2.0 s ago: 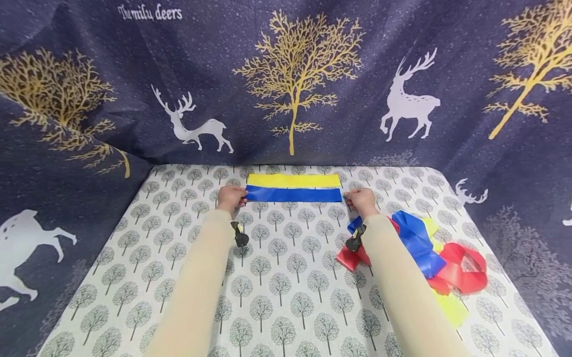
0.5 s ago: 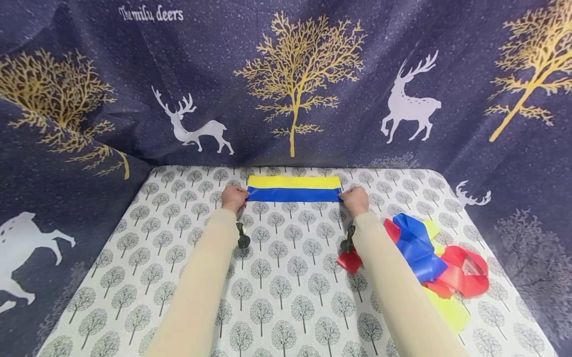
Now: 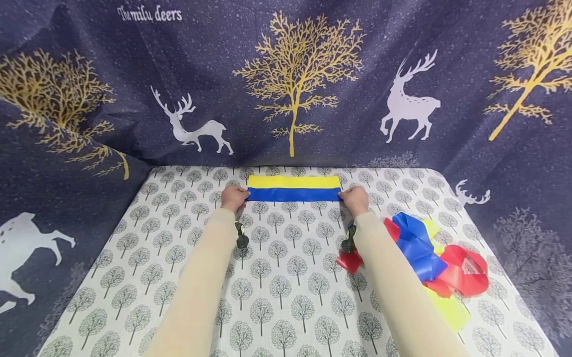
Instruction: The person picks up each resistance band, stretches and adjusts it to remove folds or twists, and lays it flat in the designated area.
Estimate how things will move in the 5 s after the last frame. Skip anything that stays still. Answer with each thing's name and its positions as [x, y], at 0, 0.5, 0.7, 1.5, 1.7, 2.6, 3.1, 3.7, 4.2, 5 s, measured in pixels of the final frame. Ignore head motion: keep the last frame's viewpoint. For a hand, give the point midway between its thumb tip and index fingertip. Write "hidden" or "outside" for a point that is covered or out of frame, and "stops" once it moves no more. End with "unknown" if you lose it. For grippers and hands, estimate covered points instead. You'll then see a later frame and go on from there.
red resistance band: [352, 260] [352, 260] [352, 260] [352, 260] [352, 260] [352, 260] [378, 251] [378, 243] [372, 237] [352, 201]
left hand: [247, 194] [243, 194] [243, 192] [243, 187] [244, 188] [245, 196] [243, 198] [242, 193] [246, 187] [273, 184]
right hand: [341, 197] [353, 184] [363, 180] [385, 199] [388, 203] [397, 225] [397, 227] [399, 200] [393, 178] [379, 148]

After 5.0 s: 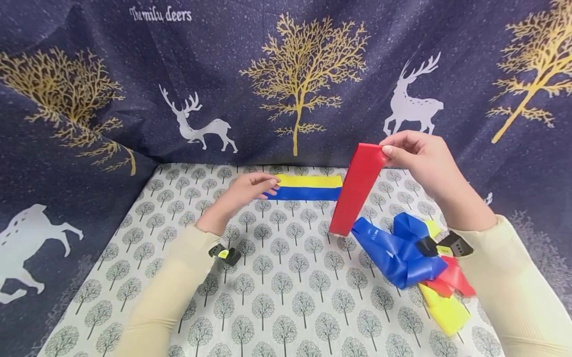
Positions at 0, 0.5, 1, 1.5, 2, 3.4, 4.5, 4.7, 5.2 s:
red resistance band: [356, 189] [349, 182] [349, 171] [350, 179] [325, 191] [309, 190] [302, 191] [301, 193] [300, 199]
left hand: [277, 182] [294, 199] [320, 225] [293, 215] [266, 191] [251, 185] [243, 187] [243, 190] [244, 196]
right hand: [382, 148] [374, 132] [380, 117] [407, 133] [388, 180] [364, 191] [355, 193] [354, 195] [350, 201]

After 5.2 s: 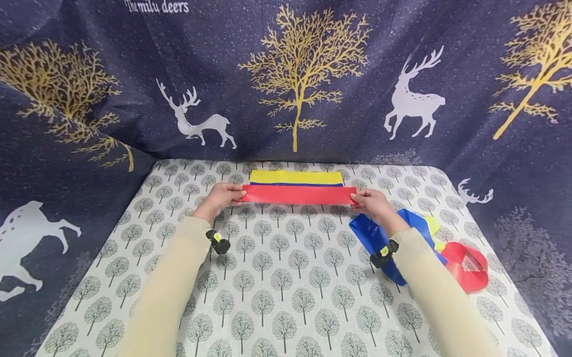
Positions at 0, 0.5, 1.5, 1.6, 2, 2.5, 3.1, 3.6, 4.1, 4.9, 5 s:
right hand: [350, 198] [349, 200] [347, 204] [346, 204] [346, 206] [346, 206] [346, 205] [346, 204] [358, 195] [375, 199] [376, 203]

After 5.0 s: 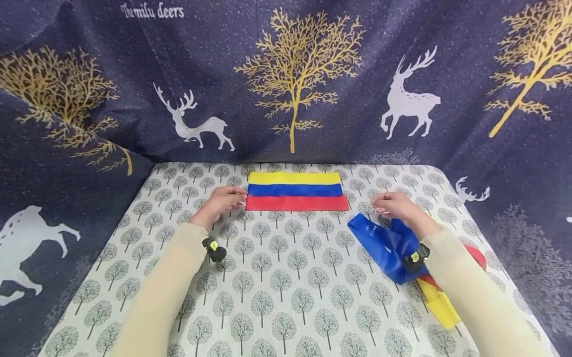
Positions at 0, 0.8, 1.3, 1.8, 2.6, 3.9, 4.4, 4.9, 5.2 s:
blue resistance band: [382, 248] [382, 248] [381, 246] [384, 247] [390, 237] [373, 191] [366, 192] [361, 182] [362, 183]
left hand: [244, 196] [252, 200] [255, 202] [256, 203] [264, 200] [321, 185] [349, 194] [346, 196] [353, 200]
right hand: [374, 202] [369, 213] [365, 219] [369, 216] [391, 203] [400, 153] [388, 144] [383, 137] [381, 134]

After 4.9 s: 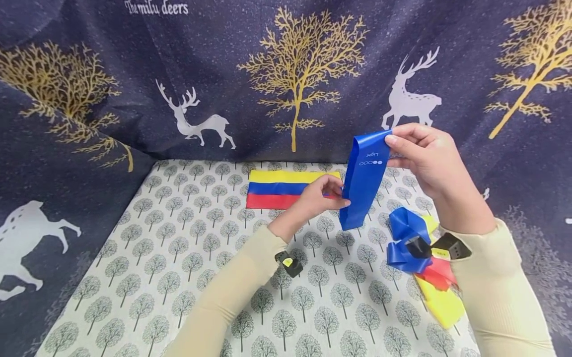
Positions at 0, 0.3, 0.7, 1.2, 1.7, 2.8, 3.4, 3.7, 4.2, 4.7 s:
blue resistance band: [364, 181] [365, 182] [372, 183] [377, 189] [354, 205] [315, 212] [303, 219] [300, 221] stops
left hand: [347, 195] [355, 199] [350, 233] [337, 242] [306, 238] [259, 213] [249, 217] stops
right hand: [386, 137] [385, 134] [405, 116] [422, 130] unknown

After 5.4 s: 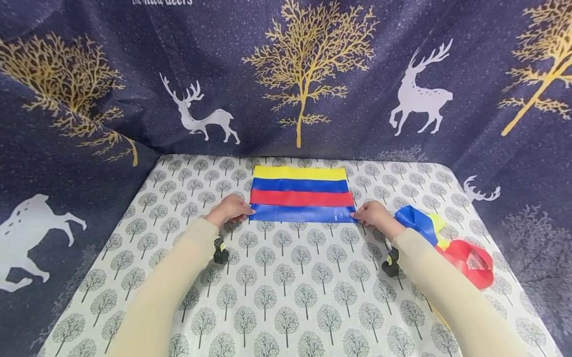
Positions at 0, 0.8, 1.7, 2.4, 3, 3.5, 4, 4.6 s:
blue resistance band: [417, 225] [417, 225] [417, 225] [417, 225] [417, 225] [417, 225] [414, 240] [419, 241]
left hand: [250, 216] [248, 215] [248, 214] [246, 199] [251, 200] [255, 201] stops
right hand: [355, 219] [354, 219] [355, 219] [364, 203] [394, 204] [421, 225] [432, 236] [440, 231]

